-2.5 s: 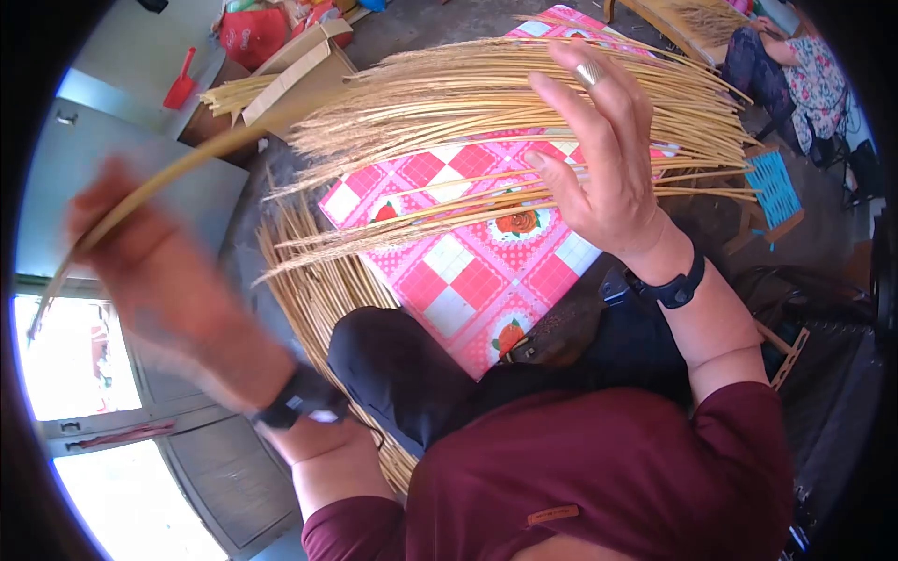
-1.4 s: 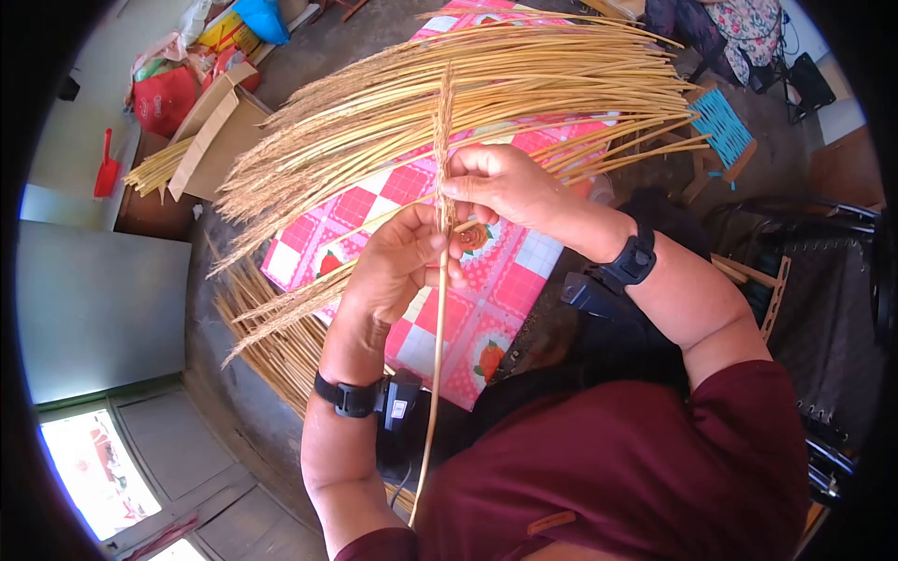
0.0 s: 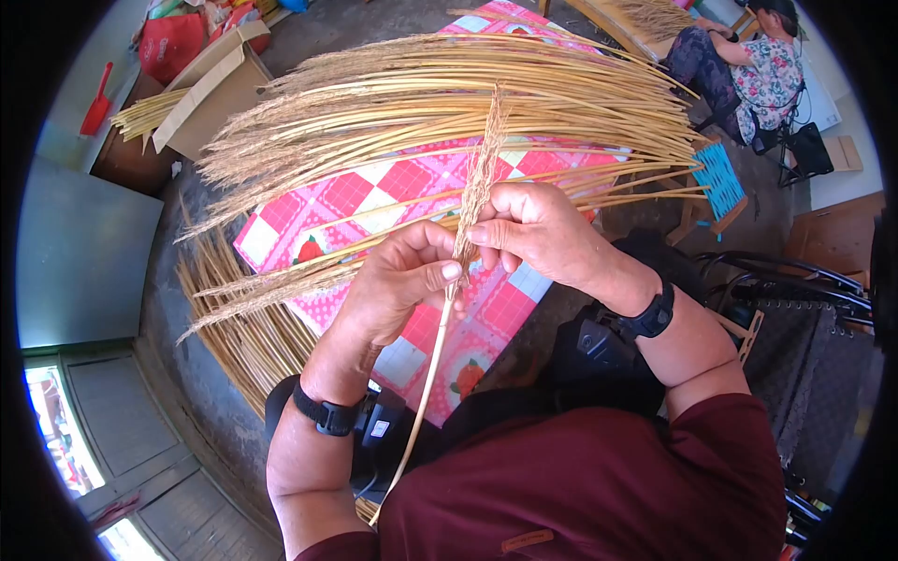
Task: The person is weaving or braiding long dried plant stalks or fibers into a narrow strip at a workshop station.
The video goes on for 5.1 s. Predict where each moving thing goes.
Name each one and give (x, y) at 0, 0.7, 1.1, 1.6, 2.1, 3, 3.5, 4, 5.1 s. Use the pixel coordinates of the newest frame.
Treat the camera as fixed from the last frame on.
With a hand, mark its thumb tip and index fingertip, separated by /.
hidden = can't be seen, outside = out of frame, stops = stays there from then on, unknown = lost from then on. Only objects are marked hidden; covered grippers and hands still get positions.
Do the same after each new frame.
dried stalk with feathery seed head: (450, 297) (440, 305) (434, 297) (424, 303) (436, 312) (420, 316) (421, 316) (423, 317) (431, 319)
left hand: (455, 261)/(460, 250) (438, 246)/(453, 246) (439, 242)/(452, 238) (446, 246)/(455, 245) (461, 259)/(472, 256) (448, 249)/(450, 246) (451, 252)/(454, 246) (454, 250)/(456, 246) (459, 257)/(467, 254)
right hand: (471, 229)/(482, 243) (472, 226)/(475, 238) (475, 230)/(481, 243) (471, 241)/(477, 249) (467, 242)/(473, 245) (464, 242)/(471, 246) (481, 229)/(475, 228) (482, 240)/(481, 236) (487, 245)/(492, 241)

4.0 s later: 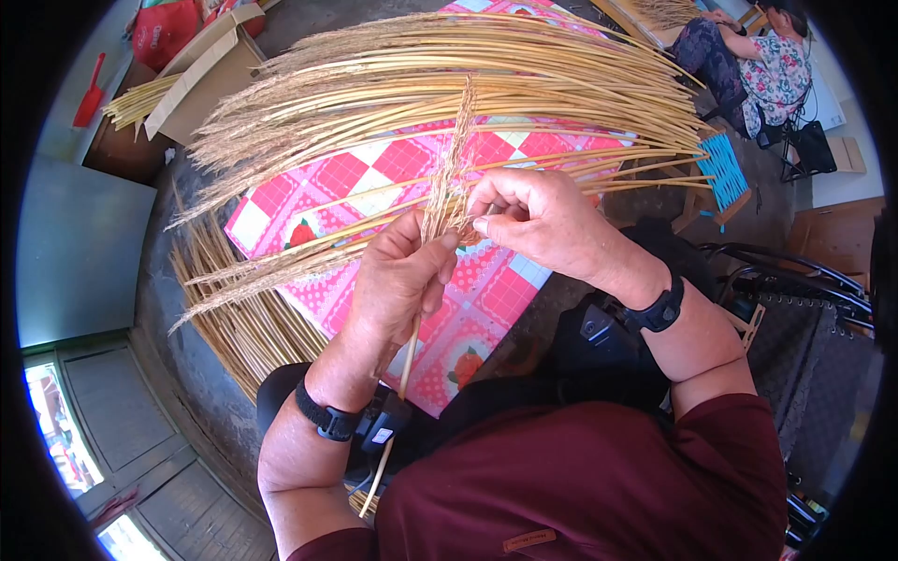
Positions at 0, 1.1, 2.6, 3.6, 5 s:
dried stalk with feathery seed head: (420, 306) (428, 308) (434, 309) stops
left hand: (453, 233)/(455, 229) (458, 241)/(468, 238) (467, 245)/(476, 239) (471, 246)/(475, 247) (471, 240)/(477, 240)

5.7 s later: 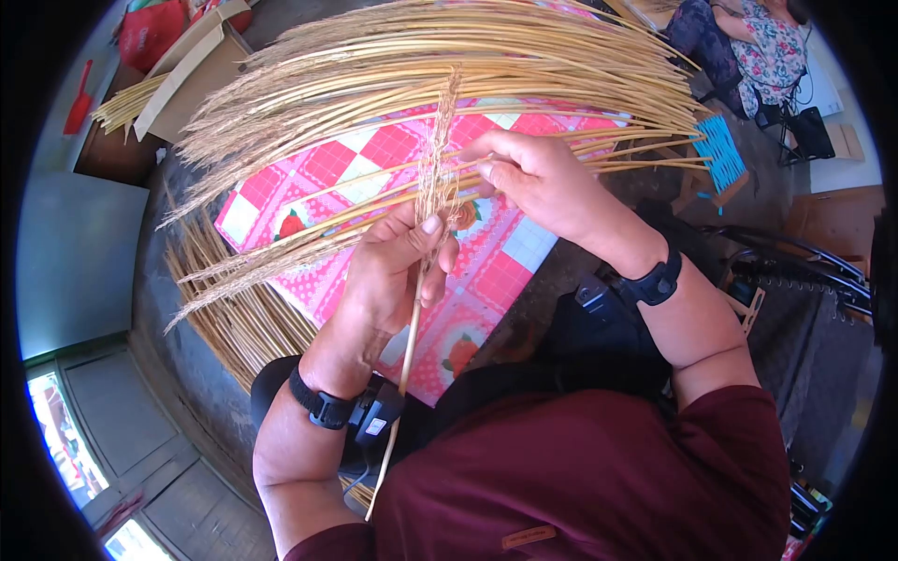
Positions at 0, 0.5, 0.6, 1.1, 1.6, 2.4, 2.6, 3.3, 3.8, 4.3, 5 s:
dried stalk with feathery seed head: (420, 288) (425, 316) (424, 320) (424, 325) (420, 326) (431, 338) (430, 337) (432, 331) (424, 327) stops
left hand: (438, 215)/(461, 212) (447, 218)/(449, 215) (447, 220)/(446, 216) (436, 217)/(444, 221) (439, 215)/(459, 222) (462, 232)/(471, 234) (452, 229)/(467, 231) (452, 222)/(471, 230) (459, 222)/(465, 228) (466, 232)/(467, 233) (457, 224)/(474, 233)
right hand: (481, 167)/(470, 158) (457, 210)/(461, 212) (457, 212)/(461, 217) (462, 208)/(460, 216) (470, 204)/(473, 210) (474, 194)/(481, 207) (477, 190)/(484, 211) (487, 193)/(492, 212) (485, 201)/(484, 212) (474, 198)/(478, 213) (477, 204)/(471, 221)

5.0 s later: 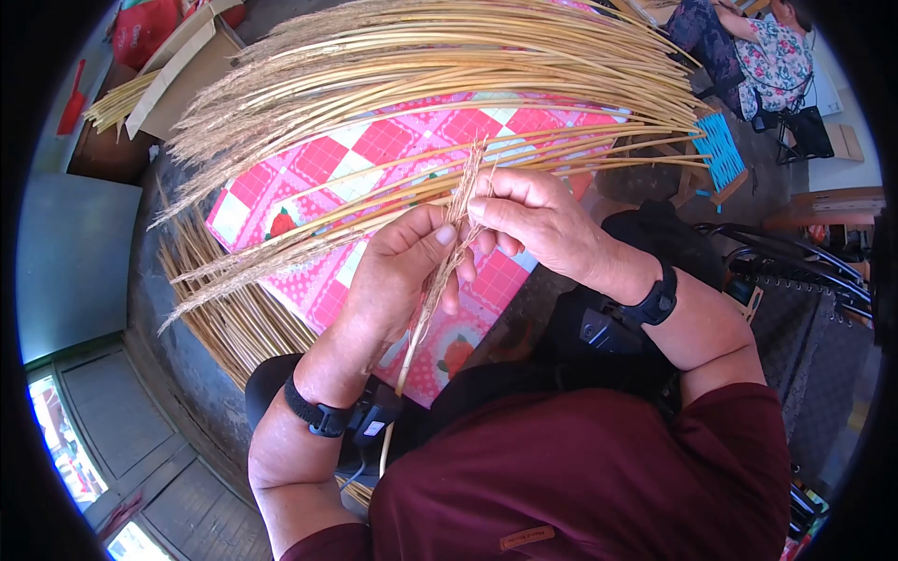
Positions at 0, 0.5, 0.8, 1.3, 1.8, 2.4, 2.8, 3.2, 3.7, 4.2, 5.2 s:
dried stalk with feathery seed head: (415, 339) (424, 348) (430, 347) (424, 353) (399, 361) (392, 372) (400, 369) (406, 375) (432, 372) (435, 366) (397, 348)
left hand: (452, 226)/(470, 235) (467, 235)/(475, 236) (472, 236)/(482, 237) (459, 232)/(473, 231) (407, 218)/(425, 231) (401, 221)/(415, 236) (403, 219)/(411, 234) (415, 223)/(423, 237) (475, 244)/(476, 256) (471, 232)/(479, 242) (409, 200)/(412, 215)
right hand: (473, 205)/(467, 222) (476, 219)/(472, 235) (476, 219)/(474, 235) (473, 178)/(466, 205) (434, 165)/(432, 194) (411, 188)/(412, 199) (432, 186)/(432, 203) (459, 185)/(455, 207) (486, 218)/(496, 218) (480, 210)/(484, 219) (405, 302)/(410, 286)

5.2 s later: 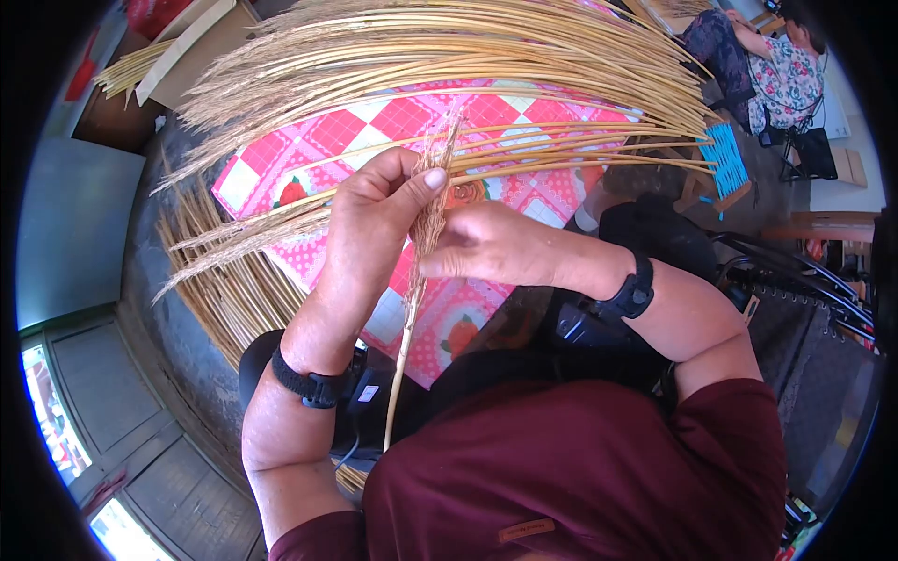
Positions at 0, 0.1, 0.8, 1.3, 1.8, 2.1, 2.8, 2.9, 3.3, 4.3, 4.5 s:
dried stalk with feathery seed head: (411, 317) (410, 317) (391, 319) (419, 216) (517, 152) (143, 218) (168, 238) (157, 254) (155, 276) (454, 156) (526, 170)
left hand: (438, 166)/(439, 183) (438, 167)/(436, 183) (419, 151)/(426, 162) (417, 154)/(426, 146) (489, 270)/(491, 272) (98, 149)/(136, 113) (89, 135)/(100, 121) (79, 156)/(88, 142) (102, 177)/(110, 160) (501, 157)/(506, 158) (521, 153)/(528, 142)
right hand: (422, 270)/(426, 257) (414, 292)/(418, 283) (387, 313)/(390, 323) (431, 159)/(411, 179) (570, 36)/(504, 41) (475, 87)/(424, 98) (392, 462)/(347, 428) (384, 468)/(349, 441) (345, 458)/(357, 444) (545, 110)/(537, 84) (445, 173)/(436, 146)

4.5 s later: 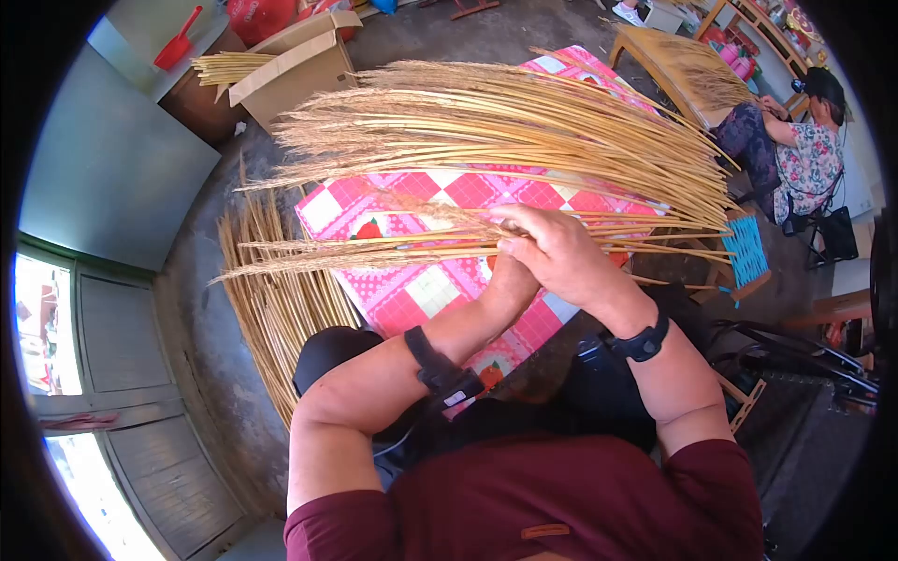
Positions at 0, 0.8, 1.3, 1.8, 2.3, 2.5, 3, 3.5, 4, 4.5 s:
dried stalk with feathery seed head: (561, 245) (538, 225) (568, 240) (574, 243) (568, 242) (568, 242) (563, 249) (560, 242) (575, 239) (591, 247)
left hand: (560, 233)/(566, 226) (405, 200)/(410, 201) (414, 192)/(429, 201) (471, 226)/(477, 227) (469, 226)/(478, 231) (469, 225)/(479, 229) (455, 212)/(468, 220) (444, 207)/(460, 205) (482, 243)/(485, 204) (461, 222)/(482, 237)
right hand: (506, 239)/(502, 219) (524, 225)/(524, 219) (537, 233)/(534, 220) (540, 238)/(540, 224) (540, 236)/(538, 224) (541, 232)/(541, 222) (533, 245)/(532, 230) (490, 320)/(488, 308) (565, 221)/(548, 225) (564, 241)/(557, 233)

